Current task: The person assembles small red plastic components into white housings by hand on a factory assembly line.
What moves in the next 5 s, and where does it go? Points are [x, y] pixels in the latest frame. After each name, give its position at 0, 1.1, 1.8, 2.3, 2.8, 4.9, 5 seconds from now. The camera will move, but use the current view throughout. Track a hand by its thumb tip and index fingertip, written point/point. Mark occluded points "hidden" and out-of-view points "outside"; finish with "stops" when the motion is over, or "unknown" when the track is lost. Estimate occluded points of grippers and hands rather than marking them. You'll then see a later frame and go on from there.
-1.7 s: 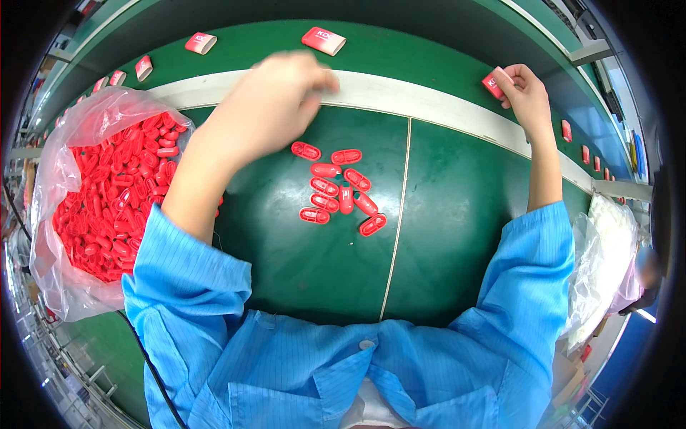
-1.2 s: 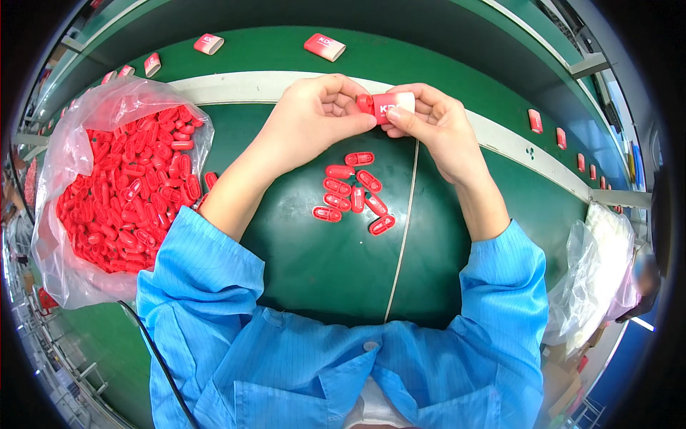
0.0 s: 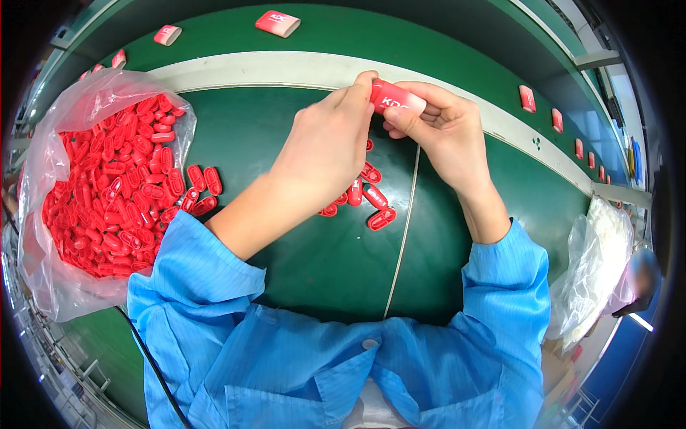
red and white KDC housing: [398, 100] [209, 35] stops
red and white KDC housing: [527, 99] [445, 84] [397, 94] [397, 98] [390, 94] [314, 28] [314, 28]
red and white KDC housing: [557, 120] [557, 120] [557, 120] [557, 120] [557, 120] [398, 90] [403, 90]
small red plastic cap: [369, 145] [361, 122] [360, 79] [370, 90] hidden hidden hidden
small red plastic cap: [371, 173] [371, 173] [371, 173] [371, 173] [371, 173] [366, 87] [367, 80]
left hand: [370, 110]/[374, 78] [358, 133]/[355, 113] [367, 101]/[365, 88] [370, 107]/[368, 96] [371, 104]/[371, 79] [367, 99]/[370, 78] [367, 91]/[370, 74]
right hand: [390, 112]/[388, 90] [456, 81]/[449, 71] [400, 107]/[389, 89] [399, 109]/[390, 87] [395, 112]/[392, 88] [397, 99]/[394, 86] [404, 97]/[403, 86]

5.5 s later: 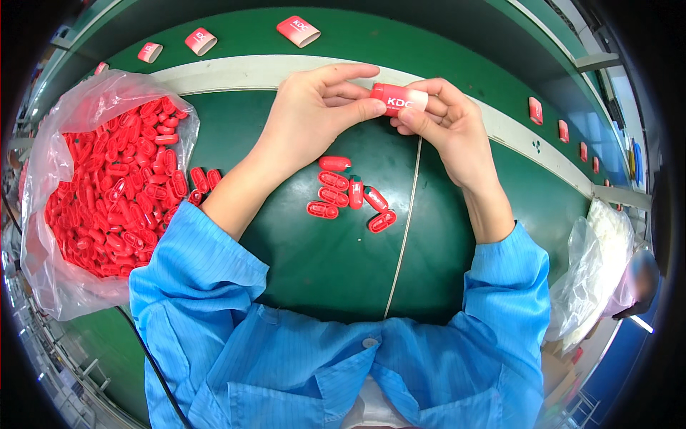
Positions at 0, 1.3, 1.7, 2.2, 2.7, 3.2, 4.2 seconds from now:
red and white KDC housing: [400, 101] [217, 35] stops
red and white KDC housing: [535, 110] [527, 99] [429, 120] [404, 131] [417, 95] [413, 101] [412, 105]
small red plastic cap: [334, 163] [334, 163] [348, 183] [364, 206] [387, 75] [389, 91] hidden
left hand: [376, 104]/[377, 78] [311, 156]/[341, 137] [363, 148]/[366, 134] [351, 220]/[362, 214] [387, 86]/[389, 74] [389, 105]/[393, 85] [386, 103]/[390, 87]
right hand: [405, 111]/[404, 93] [519, 93]/[519, 90] [463, 87]/[458, 83] [396, 138]/[417, 118] [406, 102]/[404, 89] [405, 117]/[405, 94] [403, 118]/[403, 95]

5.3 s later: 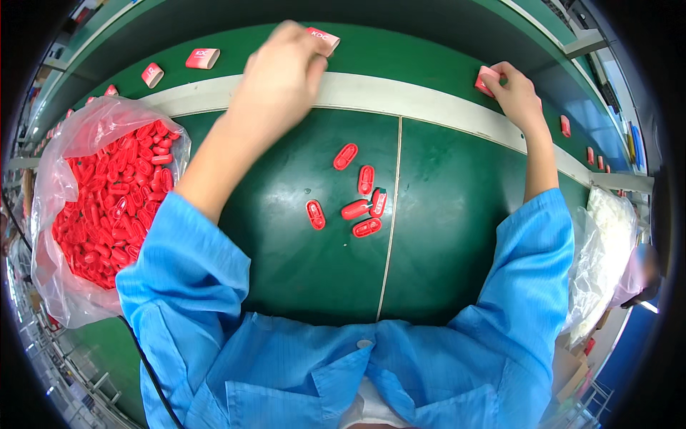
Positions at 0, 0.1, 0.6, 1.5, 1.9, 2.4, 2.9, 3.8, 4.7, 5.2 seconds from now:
red and white KDC housing: [324, 42] [107, 100] stops
red and white KDC housing: [488, 80] [479, 82] [375, 116] [361, 112] [356, 112] [379, 114] [176, 67] stops
red and white KDC housing: [561, 129] [561, 129] [561, 129] [561, 129] [561, 129] [561, 129] [355, 70] [340, 46] stops
red and white KDC housing: [565, 125] [565, 125] [565, 125] [565, 125] [565, 125] [565, 125] [565, 125] [565, 125] [403, 85] [372, 75]
small red plastic cap: [345, 157] [345, 157] [334, 104] [351, 106] hidden hidden hidden hidden hidden hidden
handful of red plastic caps: hidden hidden hidden hidden hidden hidden hidden [274, 203] [348, 182] [348, 182]
small red plastic cap: hidden hidden hidden hidden hidden hidden hidden hidden [319, 108] [348, 75]
left hand: [314, 57]/[320, 47] [328, 138]/[356, 129] [334, 123]/[341, 101] [353, 117]/[355, 99] [351, 121]/[347, 86] [362, 123]/[346, 92] [355, 75]/[338, 48] [296, 192]/[285, 160] [321, 108]/[320, 97] [351, 86]/[351, 61]
right hand: [485, 71]/[490, 63] [476, 78]/[485, 71] [391, 112]/[385, 101] [378, 119]/[370, 99] [372, 122]/[369, 99] [375, 121]/[373, 101] [381, 68]/[378, 64] [431, 75]/[432, 68] [402, 84]/[398, 73] [378, 78]/[373, 70]

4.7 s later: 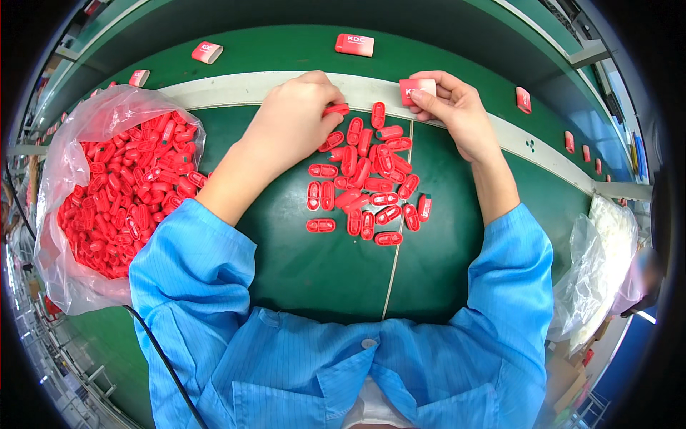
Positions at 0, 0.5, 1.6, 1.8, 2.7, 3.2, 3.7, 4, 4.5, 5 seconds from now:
red and white KDC housing: [418, 91] [390, 78] [383, 93] [378, 85] [199, 54] stops
red and white KDC housing: [523, 100] [523, 100] [523, 100] [523, 100] [483, 84] [408, 91] [399, 96] [397, 97] [392, 97] [388, 99]
small red plastic cap: [336, 110] [364, 80] [371, 91] hidden hidden hidden hidden hidden hidden hidden
small red plastic cap: [378, 115] [378, 115] [378, 115] [378, 115] [378, 115] [374, 82] [370, 88] [372, 90] [373, 91] hidden
left hand: [337, 110]/[337, 100] [367, 90]/[367, 67] [371, 103]/[368, 85] [371, 110]/[366, 73] [364, 87]/[382, 77] [370, 100]/[368, 88] [367, 98]/[368, 85] [370, 100]/[369, 85] [374, 103]/[374, 84] [375, 102]/[373, 83]
right hand: [415, 91]/[411, 81] [393, 84]/[388, 76] [395, 102]/[388, 88] [391, 99]/[389, 84] [478, 76]/[486, 77] [416, 92]/[407, 81] [402, 101]/[397, 89] stops

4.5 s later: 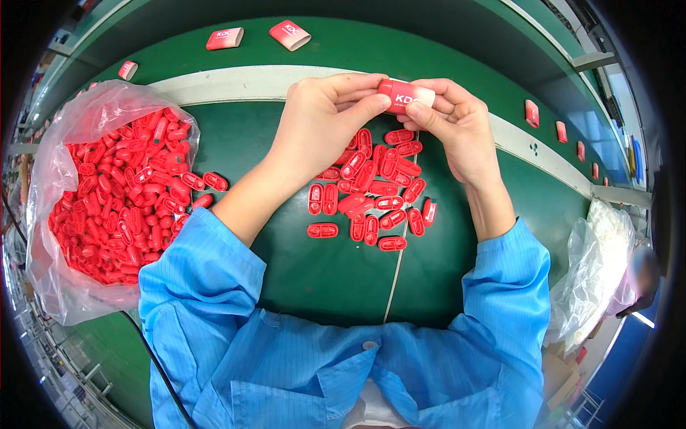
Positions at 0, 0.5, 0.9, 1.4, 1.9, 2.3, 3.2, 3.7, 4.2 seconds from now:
red and white KDC housing: [407, 98] [403, 99] [404, 100] [403, 100] [403, 99] [418, 98] [350, 40] [333, 38] [333, 38]
red and white KDC housing: [532, 113] [532, 113] [532, 113] [532, 113] [532, 113] [532, 113] [478, 81] [461, 104] [414, 99]
small red plastic cap: hidden hidden hidden hidden hidden hidden [393, 136] [372, 123] [378, 82]
left hand: [384, 102]/[383, 81] [385, 101]/[383, 80] [385, 104]/[387, 85] [390, 106]/[389, 86] [385, 115]/[381, 80] [383, 109]/[378, 72] [343, 32]/[351, 17] [372, 119]/[381, 111] [378, 97]/[385, 73]
right hand: [411, 105]/[407, 89] [410, 105]/[408, 88] [412, 106]/[407, 90] [414, 107]/[409, 90] [406, 108]/[406, 91] [410, 104]/[410, 82] [480, 72]/[487, 66] [457, 99]/[460, 79] [412, 101]/[408, 91]

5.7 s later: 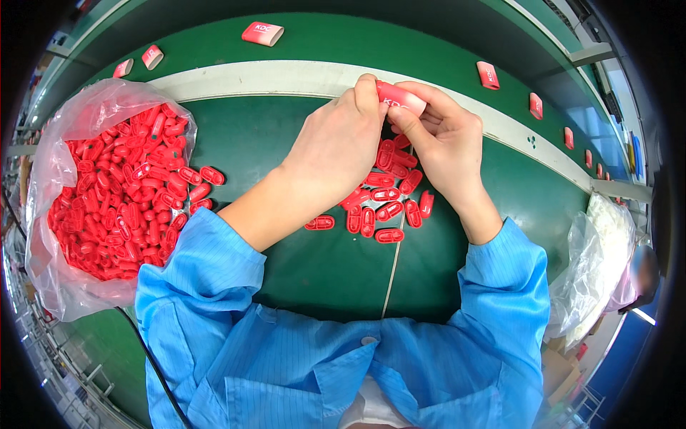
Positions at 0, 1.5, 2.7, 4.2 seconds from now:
red and white KDC housing: [400, 100] [325, 41] stops
red and white KDC housing: [488, 75] [407, 93] [406, 102] [326, 38]
red and white KDC housing: [536, 105] [536, 105] [536, 105] [416, 106]
left hand: [379, 109]/[370, 85] [380, 97]/[384, 73] [384, 111]/[380, 87] [302, 120]/[306, 115]
right hand: [393, 109]/[397, 89] [408, 96]/[399, 79] [402, 110]/[402, 89] [415, 110]/[414, 98]

